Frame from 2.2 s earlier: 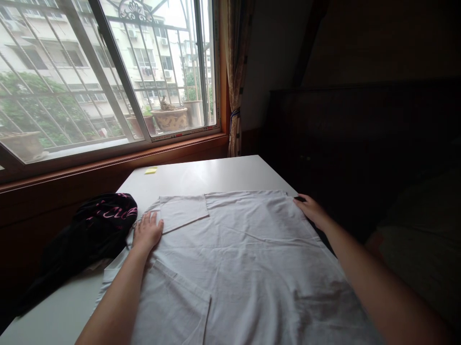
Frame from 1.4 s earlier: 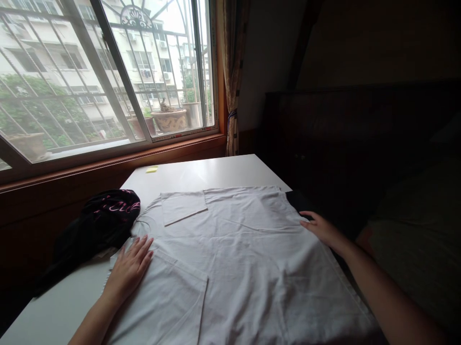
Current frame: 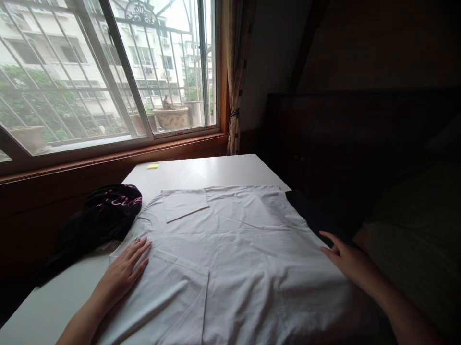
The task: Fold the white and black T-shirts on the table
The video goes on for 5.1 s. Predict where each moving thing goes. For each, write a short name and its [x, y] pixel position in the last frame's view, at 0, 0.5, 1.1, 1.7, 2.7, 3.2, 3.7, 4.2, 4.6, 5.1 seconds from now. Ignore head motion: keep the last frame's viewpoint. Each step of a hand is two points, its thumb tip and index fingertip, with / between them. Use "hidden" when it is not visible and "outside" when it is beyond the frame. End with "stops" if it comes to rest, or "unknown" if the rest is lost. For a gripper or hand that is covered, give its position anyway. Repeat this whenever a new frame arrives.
white T-shirt: [232, 259] [225, 259] [223, 260] [224, 260] [222, 257] [222, 255] stops
left hand: [148, 261]/[151, 241] [166, 265]/[171, 246] stops
right hand: [321, 245]/[320, 234] [248, 259]/[245, 240] [257, 274]/[252, 250] [201, 299]/[201, 266] [212, 256]/[211, 234] [266, 226]/[264, 213] [278, 215]/[279, 204] [177, 247]/[180, 226] [207, 226]/[209, 211] [226, 201]/[227, 192]

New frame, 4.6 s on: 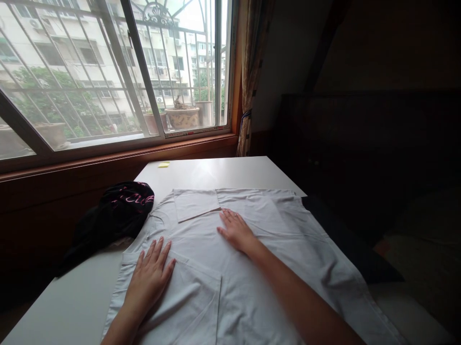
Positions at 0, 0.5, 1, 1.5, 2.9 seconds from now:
white T-shirt: [238, 261] [237, 260] [238, 254] [233, 250] [228, 246]
left hand: [172, 261]/[170, 243] [171, 261]/[170, 243] [181, 231]/[181, 222] [205, 199]/[202, 192] [197, 197]/[192, 190]
right hand: [219, 228]/[221, 213] [238, 203]/[239, 195] [221, 204]/[222, 195] [232, 197]/[237, 189] [265, 197]/[263, 191]

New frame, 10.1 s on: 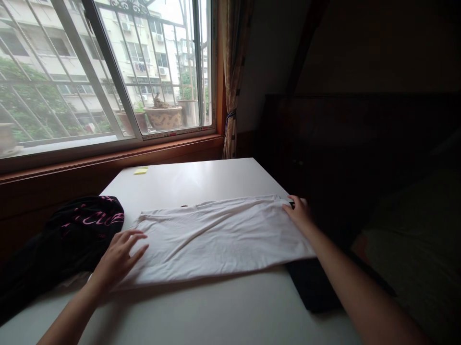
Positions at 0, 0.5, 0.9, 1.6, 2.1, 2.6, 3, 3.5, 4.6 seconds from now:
white T-shirt: [212, 240] [210, 240] [204, 270] [203, 299] [204, 297] [204, 296] [203, 297] [202, 294] [201, 293]
left hand: [145, 248]/[146, 238] [108, 296]/[117, 288] unknown
right hand: [284, 204]/[287, 198] [239, 273]/[238, 271] [249, 303]/[251, 306] [278, 220]/[273, 214] [279, 217]/[283, 217] unknown

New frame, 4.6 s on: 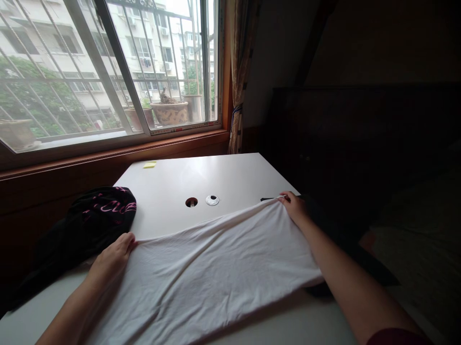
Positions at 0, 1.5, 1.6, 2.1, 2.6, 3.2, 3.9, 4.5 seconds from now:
left hand: [135, 241]/[134, 246] [207, 227]/[209, 221] [206, 223]/[208, 222] [209, 218]/[210, 220] [204, 219]/[210, 213] [216, 226]/[216, 214] [163, 236]/[166, 231] [168, 241]/[169, 242]
right hand: [280, 198]/[279, 195] [242, 229]/[238, 217] [242, 230]/[238, 219] [244, 232]/[237, 225] [232, 234]/[227, 220] [276, 208]/[272, 201] [283, 208]/[278, 201] [203, 230]/[200, 224]

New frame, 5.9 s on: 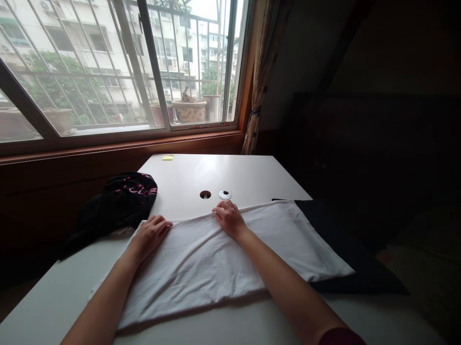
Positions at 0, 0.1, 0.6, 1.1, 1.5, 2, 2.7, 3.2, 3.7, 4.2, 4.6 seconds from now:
left hand: [170, 227]/[173, 228] [170, 226]/[172, 229] [170, 229]/[172, 228] [166, 230]/[169, 220] [164, 227]/[167, 218] [220, 236]/[220, 221] [167, 234]/[169, 219] [155, 237]/[164, 223] [226, 261]/[227, 240] [170, 264]/[167, 243] [153, 263]/[148, 243]
right hand: [218, 213]/[212, 212] [215, 216]/[208, 214] [195, 232]/[187, 228] [217, 221]/[214, 210] [228, 214]/[224, 207] [228, 221]/[221, 214] [246, 228]/[244, 215] [259, 283]/[248, 255] [259, 276]/[250, 249] [259, 268]/[252, 247] [199, 261]/[199, 236]

